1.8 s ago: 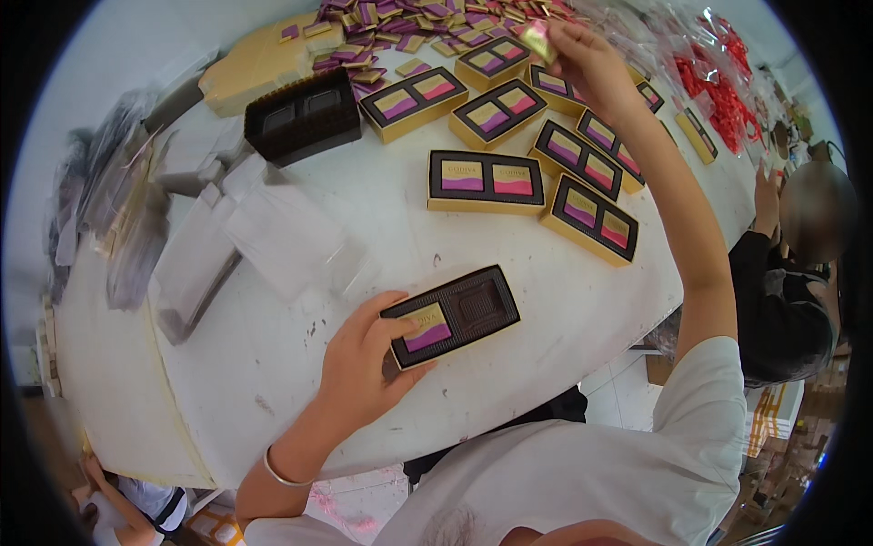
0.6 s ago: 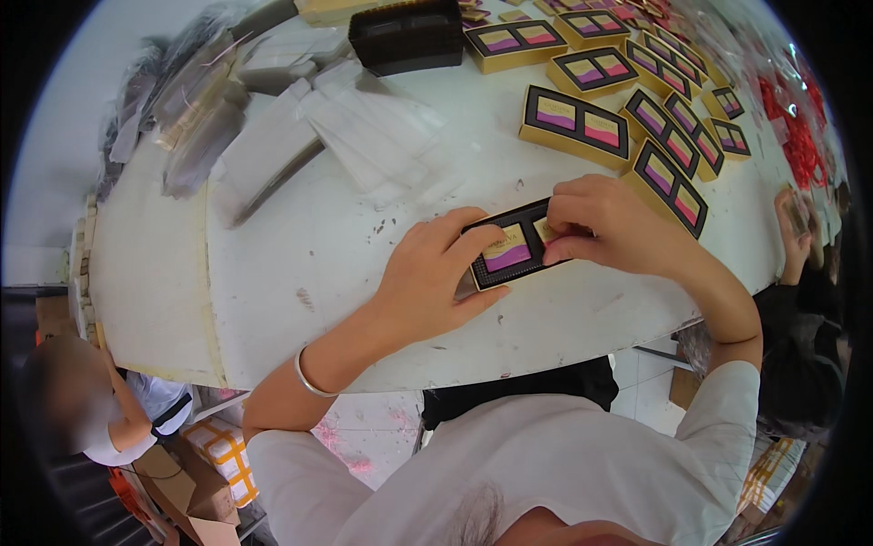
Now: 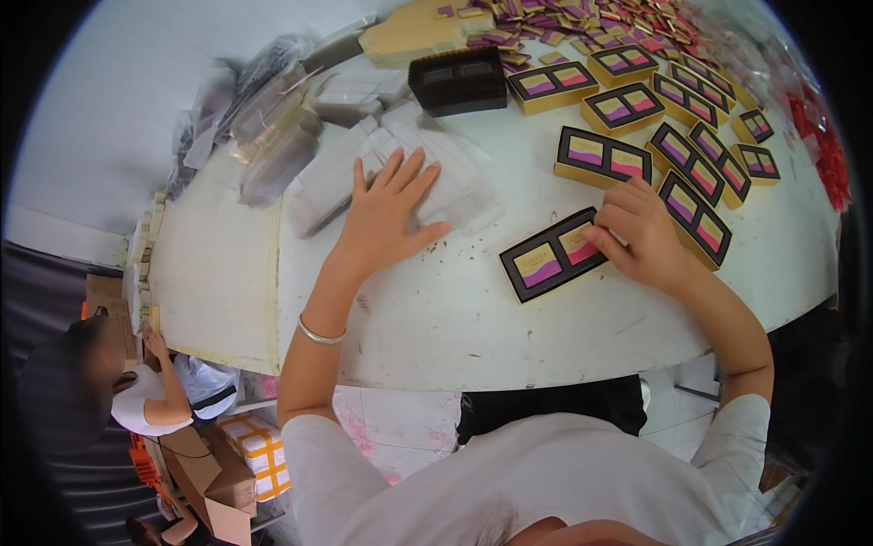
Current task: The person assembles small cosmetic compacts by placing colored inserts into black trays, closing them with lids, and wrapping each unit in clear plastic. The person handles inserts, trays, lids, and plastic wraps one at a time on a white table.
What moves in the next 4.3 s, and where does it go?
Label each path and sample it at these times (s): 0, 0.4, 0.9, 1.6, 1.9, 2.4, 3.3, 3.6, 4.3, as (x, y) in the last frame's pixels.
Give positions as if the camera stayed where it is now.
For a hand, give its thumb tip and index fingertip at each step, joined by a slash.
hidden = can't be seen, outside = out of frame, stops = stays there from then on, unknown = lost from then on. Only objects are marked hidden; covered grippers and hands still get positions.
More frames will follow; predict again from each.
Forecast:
gold box with filled black tray: (559, 254) (561, 254) (571, 270) stops
clear plastic sleeve: (443, 171) (443, 175) (503, 133) (511, 142) (524, 142) (511, 120) (545, 134) (549, 138) (536, 142)
left hand: (447, 222)/(437, 167) (447, 228)/(449, 215) (482, 128)/(498, 131) (492, 137)/(498, 144) (509, 159)/(515, 137) (546, 211)/(561, 134) (575, 179)/(552, 95) (526, 159)/(547, 103) (504, 163)/(525, 144)
right hand: (586, 236)/(607, 232) (589, 227)/(601, 223) (588, 109)/(585, 31) (569, 119)/(577, 58) (573, 143)/(578, 108) (556, 173)/(554, 133) (586, 104)/(535, 71) (599, 119)/(553, 79) (559, 158)/(519, 80)

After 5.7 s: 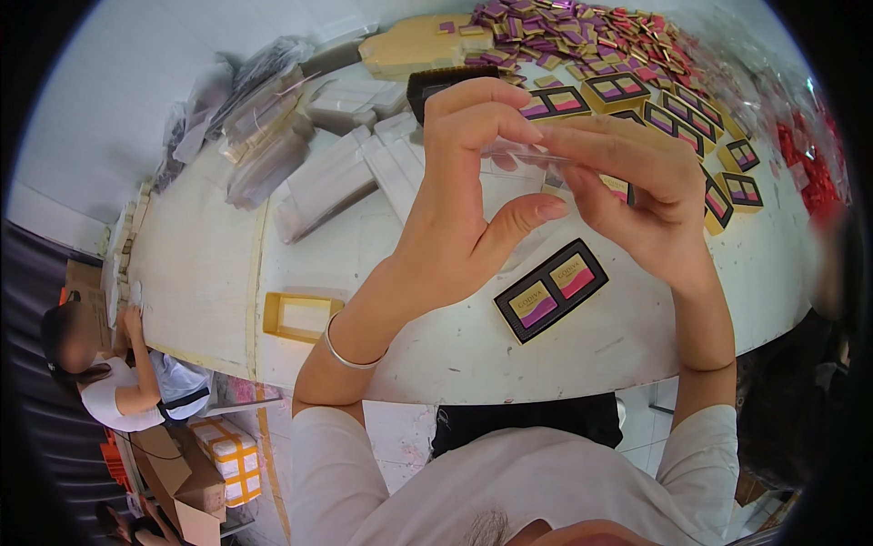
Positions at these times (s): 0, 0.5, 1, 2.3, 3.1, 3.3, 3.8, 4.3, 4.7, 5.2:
gold box with filled black tray: (551, 289) (551, 289) (551, 289) (551, 289) (551, 289) (551, 289) (551, 289) (551, 289) (551, 289) (589, 173)
pink and gold insert: (572, 276) (572, 276) (572, 276) (572, 276) (572, 276) (572, 276) (572, 276) (572, 276) (572, 276) (634, 194)
clear plastic sleeve: (518, 184) (517, 187) (506, 205) (516, 191) (500, 201) (545, 177) (470, 155) (503, 160) (436, 109) (419, 102)
left hand: (563, 216)/(524, 119) (559, 209)/(532, 133) (535, 181)/(495, 111) (556, 224)/(541, 126) (522, 162)/(492, 121) (486, 120)/(523, 97) (429, 82)/(470, 97) (403, 80)/(468, 77) (333, 69)/(375, 52) (275, 93)/(360, 82)
right hand: (574, 176)/(542, 137) (577, 185)/(532, 149) (549, 200)/(512, 128) (544, 197)/(512, 161) (538, 171)/(519, 140) (600, 98)/(557, 67) (540, 221)/(521, 142) (570, 158)/(554, 127) (579, 273)/(539, 221) (593, 234)/(591, 157)

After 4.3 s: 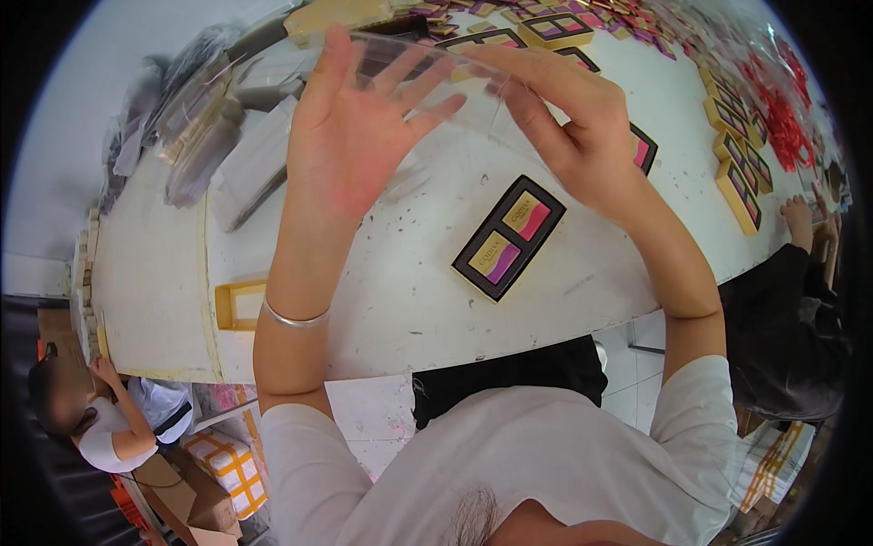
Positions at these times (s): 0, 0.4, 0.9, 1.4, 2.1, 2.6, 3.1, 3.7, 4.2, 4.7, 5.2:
gold box with filled black tray: (509, 238) (509, 238) (527, 99) (473, 90) (455, 88) (459, 103) (495, 114) (512, 137) (508, 147) (507, 154) (507, 162)
pink and gold insert: (525, 214) (525, 214) (580, 115) (519, 104) (508, 82) (491, 92) hidden hidden hidden hidden hidden
clear plastic sleeve: (430, 96) (350, 57) (330, 58) (343, 65) (396, 80) (461, 107) (494, 117) (510, 140) (506, 149) (506, 156) (506, 164)
left hand: (310, 29)/(387, 20) (239, 34)/(288, 13) (189, 75)/(280, 50) (197, 59)/(253, 40) (233, 64)/(308, 48) (339, 53)/(440, 54) (478, 95)/(484, 68) (489, 130)/(486, 118) (501, 132)/(506, 91) (493, 148)/(498, 128) (501, 172)/(498, 152)
right hand: (504, 83)/(482, 51) (532, 206)/(481, 159) (543, 164)/(528, 80) (486, 137)/(485, 63) (558, 212)/(530, 1) (526, 139)/(490, 47) (562, 61)/(504, 60) (533, 107)/(527, 109) (535, 127)/(507, 103) (538, 138)/(515, 125) (531, 167)/(512, 144)

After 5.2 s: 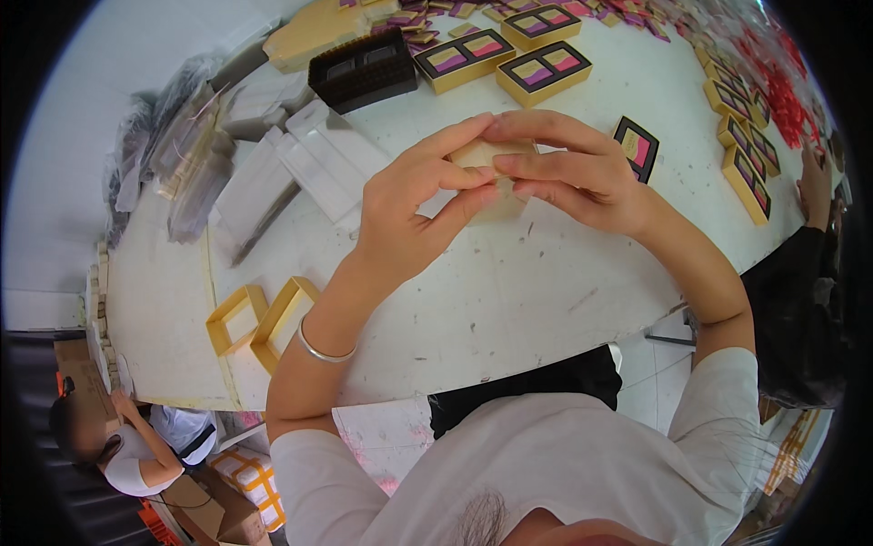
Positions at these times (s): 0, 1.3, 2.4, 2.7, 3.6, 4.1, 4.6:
gold box with filled black tray: (495, 184) (695, 94) stops
clear plastic sleeve: (495, 184) (695, 94) stops
open gold box: (284, 324) (319, 294) (442, 287) (475, 263) (468, 265) (498, 180) (498, 180)
open gold box: (237, 319) (237, 319) (237, 319) (237, 319) (237, 319) (231, 313) (451, 309)
black plastic tray: hidden (348, 63) (489, 243) (489, 253) (467, 264) (498, 176) (498, 176)
black plastic tray: hidden hidden hidden hidden hidden (362, 65) (343, 24)
left hand: (491, 194)/(485, 174) (334, 331)/(308, 292) (428, 321)/(406, 241) (449, 306)/(435, 224) (438, 309)/(441, 233) (278, 342)/(263, 319) (503, 338)/(494, 326)
right hand: (522, 185)/(498, 166) (368, 226)/(342, 181) (472, 189)/(492, 188) (488, 236)/(483, 218) (544, 311)/(510, 253) (440, 90)/(415, 61) (370, 36)/(385, 21)

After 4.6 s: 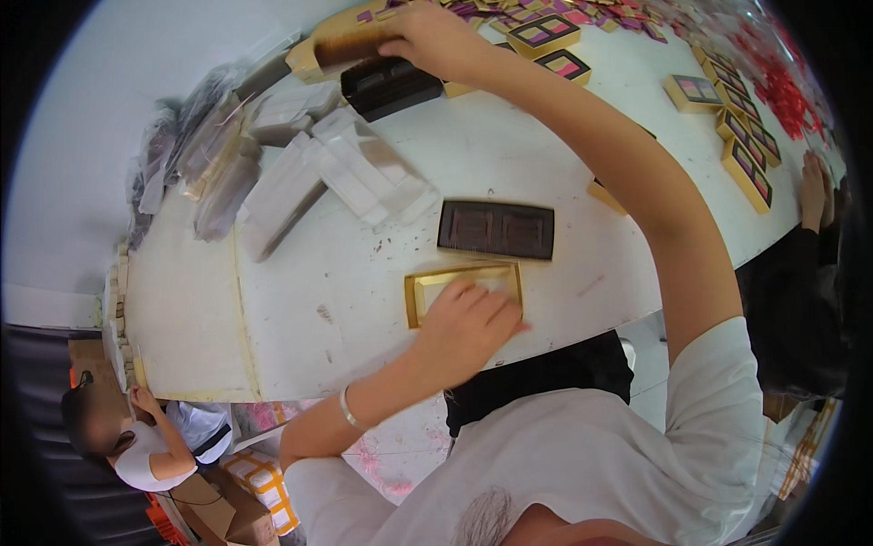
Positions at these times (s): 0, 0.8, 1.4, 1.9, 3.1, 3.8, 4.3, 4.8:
open gold box: (462, 293) (509, 255) (507, 267) (505, 256) (522, 234) stops
black plastic tray: (357, 44) (511, 253) (507, 267) (505, 255) (522, 234) stops
purple and gold insert: hidden hidden hidden hidden hidden hidden (476, 144) (491, 190)
purple and gold insert: hidden hidden hidden hidden hidden hidden (450, 131) (430, 139)
purple and gold insert: hidden hidden hidden hidden hidden hidden (448, 139) (418, 149)
left hand: (514, 329)/(505, 315) (482, 296)/(465, 230) (477, 306)/(472, 235) (482, 306)/(470, 235) (529, 271)/(524, 196) (539, 285)/(523, 191) (454, 130)/(470, 116) (411, 117)/(423, 117)
right hand: (382, 54)/(395, 39) (531, 237)/(526, 206) (579, 270)/(553, 253) (564, 281)/(553, 269) (511, 25)/(519, 10) (510, 10)/outside (503, 160)/(463, 129) (513, 199)/(502, 182)

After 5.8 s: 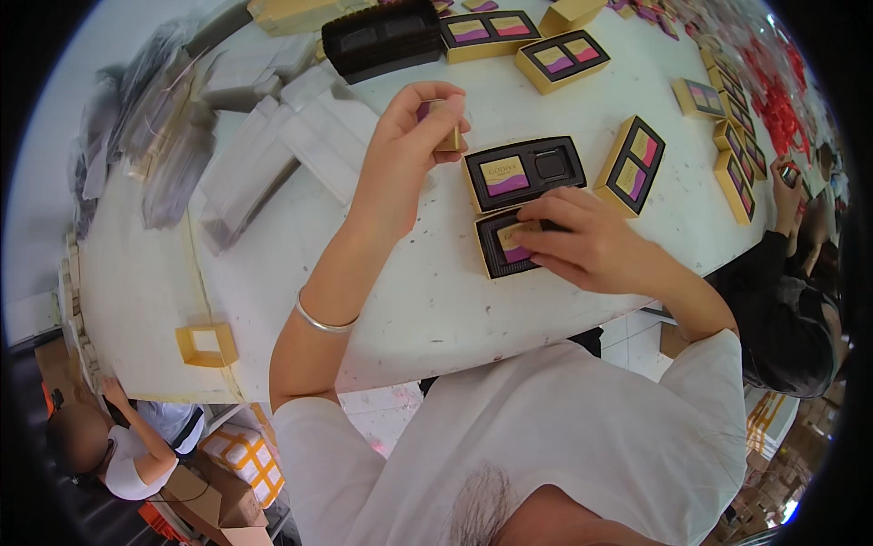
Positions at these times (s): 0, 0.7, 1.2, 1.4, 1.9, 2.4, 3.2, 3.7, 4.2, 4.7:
black plastic tray: (532, 240) (540, 240) (543, 254) (544, 250) stops
purple and gold insert: (442, 127) (459, 224) (468, 279) (464, 276) (465, 297) (426, 126) hidden hidden hidden hidden
pink and gold insert: hidden hidden hidden hidden hidden hidden (573, 21) (587, 158) (556, 180) (547, 170)
pink and gold insert: hidden hidden hidden hidden hidden hidden (573, 21) (481, 86) (508, 122) (517, 136)
left hand: (453, 96)/(461, 97) (491, 295)/(483, 217) (495, 294)/(498, 222) (489, 292)/(493, 223) (496, 320)/(480, 237) (445, 132)/(444, 108) (519, 69)/(510, 37) (479, 68)/(476, 63) (518, 113)/(507, 98) (516, 121)/(503, 106)
right hand: (540, 258)/(522, 243) (542, 301)/(536, 235) (559, 294)/(553, 227) (566, 287)/(560, 219) outside outside (576, 46)/outside (597, 176)/(586, 111) (566, 198)/(558, 175) (545, 181)/(549, 172)

